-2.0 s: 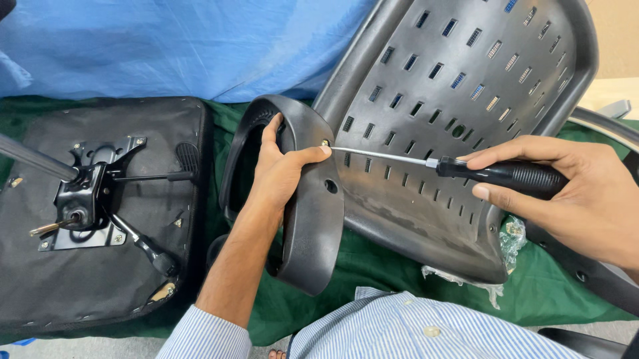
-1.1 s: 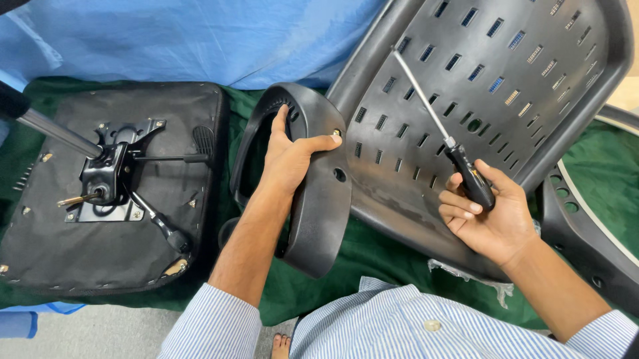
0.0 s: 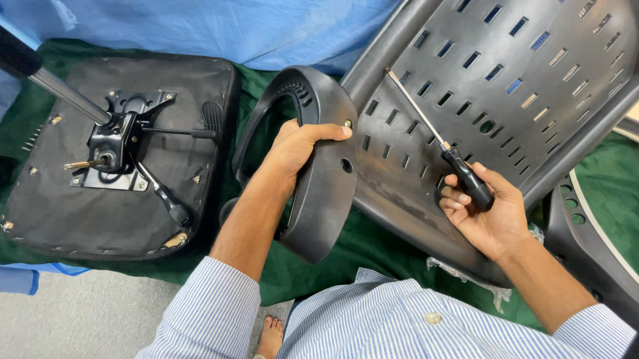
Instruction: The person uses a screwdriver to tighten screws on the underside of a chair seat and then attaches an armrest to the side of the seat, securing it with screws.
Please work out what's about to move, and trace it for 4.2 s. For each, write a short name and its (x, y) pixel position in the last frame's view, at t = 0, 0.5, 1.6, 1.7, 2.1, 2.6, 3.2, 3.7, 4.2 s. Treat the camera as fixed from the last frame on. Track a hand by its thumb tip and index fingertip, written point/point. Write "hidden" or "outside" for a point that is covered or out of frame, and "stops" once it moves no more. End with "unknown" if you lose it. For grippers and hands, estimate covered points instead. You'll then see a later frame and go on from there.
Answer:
black-handled screwdriver: (447, 150) (450, 149) (450, 155) (456, 150) (494, 127) (471, 139) (477, 134) (470, 119) (463, 96)
right hand: (480, 164)/(464, 169) (482, 163)/(466, 168) (491, 167)/(473, 159) (496, 165)/(482, 153) (544, 151)/(538, 129) (518, 159)/(512, 137) (518, 155)/(510, 135) (518, 135)/(507, 102) (535, 99)/(544, 57)

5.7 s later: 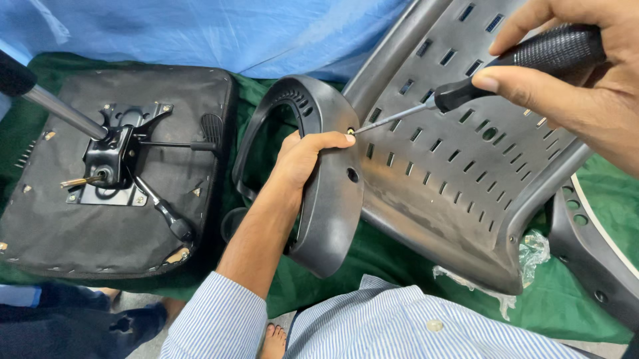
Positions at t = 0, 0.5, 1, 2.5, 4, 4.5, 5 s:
black-handled screwdriver: (449, 97) (453, 101) (461, 104) (470, 111) (496, 74) (484, 87) (480, 99)
black plastic loop armrest: (316, 177) (316, 181) (317, 180) (316, 184) (327, 187) (323, 190) (319, 195)
small brass screw: (350, 132) (351, 135) (357, 128) (348, 132) (359, 122) (360, 130) (360, 137)
left hand: (348, 141)/(347, 140) (346, 144)/(344, 143) (345, 142)/(336, 144) (341, 141)/(335, 142) (346, 136)/(334, 138) (348, 144)/(339, 146) (348, 152)/(344, 159)
right hand: (489, 88)/(499, 61) (510, 104)/(518, 40) (495, 104)/(523, 60) (541, 91)/(545, 81) (559, 62)/outside (535, 83)/(563, 19) (521, 82)/(576, 20)

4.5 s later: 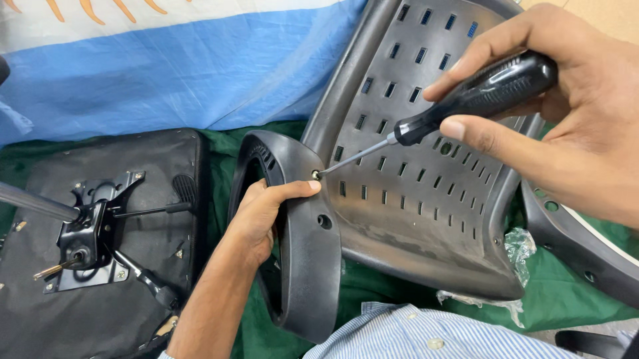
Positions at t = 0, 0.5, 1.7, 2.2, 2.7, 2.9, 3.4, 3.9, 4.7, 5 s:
black-handled screwdriver: (411, 130) (411, 140) (395, 130) (402, 137) (389, 132) (392, 131) (387, 129) (383, 152) (429, 117) (484, 89)
black plastic loop armrest: (297, 231) (293, 238) (295, 239) (296, 234) (294, 235) (293, 236) (290, 234) (290, 235) (304, 218) (304, 220)
small brass screw: (316, 175) (318, 181) (322, 183) (317, 178) (315, 182) (314, 183) (313, 181) (313, 182) (325, 164) (316, 162)
left hand: (311, 184)/(306, 184) (313, 192)/(313, 197) (320, 192)/(310, 195) (314, 188)/(293, 193) (313, 190)/(295, 195) (311, 192)/(306, 194) (311, 189)/(293, 193) (310, 190)/(304, 190) (279, 167)/(303, 183) (304, 179)/(306, 178)
right hand: (454, 121)/(461, 68) (442, 121)/(472, 66) (440, 96)/(438, 50) (446, 124)/(475, 59) (437, 103)/(440, 36) (423, 90)/(429, 35) (419, 78)/(425, 65) (413, 130)/(416, 79) (495, 62)/(510, 55) (597, 55)/(550, 74)

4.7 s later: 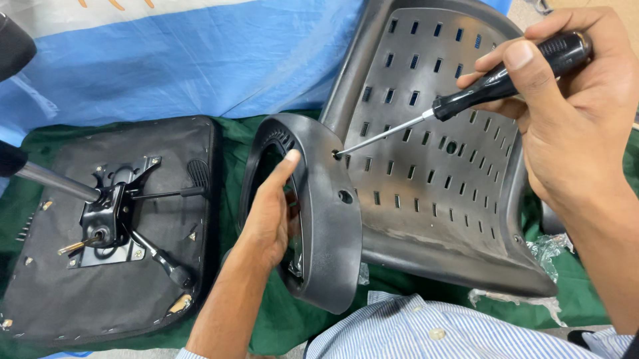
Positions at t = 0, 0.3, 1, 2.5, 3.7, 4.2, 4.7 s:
black-handled screwdriver: (446, 108) (506, 81) (413, 178) (410, 184) (400, 202) (397, 195) (394, 201)
black plastic loop armrest: (316, 209) (315, 212) (316, 203) (324, 224) (300, 230) (302, 229) (300, 221)
left hand: (292, 158)/(315, 176) (316, 170)/(319, 170) (298, 158)/(323, 174) (298, 184)/(315, 166) (312, 199)/(318, 187) (302, 188)/(318, 185) (292, 174)/(312, 177)
right hand: (520, 50)/(537, 42) (634, 44)/(580, 64) (334, 142)/(351, 156) (340, 165)/(358, 170) (338, 178)/(348, 186) (334, 177)/(345, 182) (325, 169)/(330, 177)

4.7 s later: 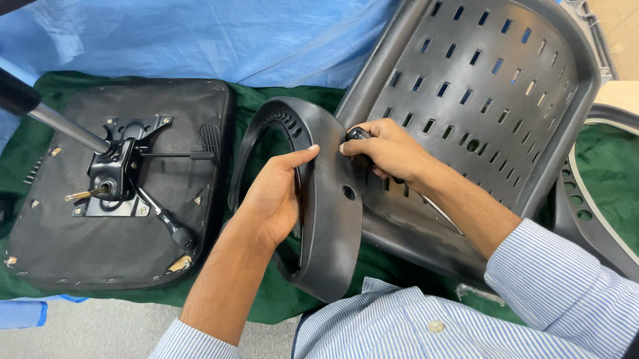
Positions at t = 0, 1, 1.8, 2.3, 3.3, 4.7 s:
black-handled screwdriver: (411, 187) (437, 171) (448, 170) (438, 166) (559, 176) (613, 163)
black plastic loop armrest: (315, 196) (352, 204) (360, 197) (365, 191) (378, 196) (350, 143)
black slotted chair backrest: (464, 137) (469, 138) (444, 134) (448, 129) (475, 136) (501, 110)
small brass screw: hidden hidden hidden hidden (397, 130) (379, 107)
left hand: (314, 146)/(332, 154) (322, 134)/(346, 143) (322, 181)/(321, 143) (338, 125)/(350, 142) (379, 125)/(389, 130) (358, 104)/(368, 88)
right hand: (345, 148)/(350, 156) (368, 135)/(384, 148) (381, 127)/(405, 138) (369, 117)/(391, 137) (542, 128)/(549, 135) outside

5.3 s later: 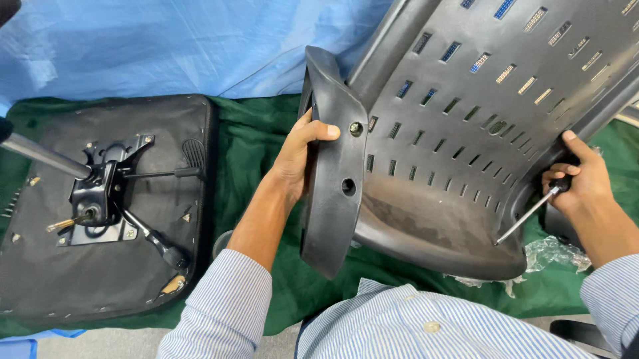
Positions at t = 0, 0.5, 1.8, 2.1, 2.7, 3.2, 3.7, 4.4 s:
black-handled screwdriver: (558, 187) (572, 165) (387, 21) (386, 19) (390, 22) (399, 22) (482, 107) (489, 125)
left hand: (331, 131)/(339, 107) (334, 135)/(344, 104) (326, 137)/(332, 113) (330, 134)/(335, 115) (339, 124)/(337, 111) (342, 126)/(331, 112) (343, 121)/(334, 106) (341, 118)/(335, 105)
right hand: (565, 134)/(574, 145) (586, 98)/(594, 96) (384, 82)/(379, 27) (385, 78)/(382, 22) (385, 81)/(380, 26) (384, 51)/(380, 21) (502, 38)/(514, 37) (591, 106)/(591, 109)

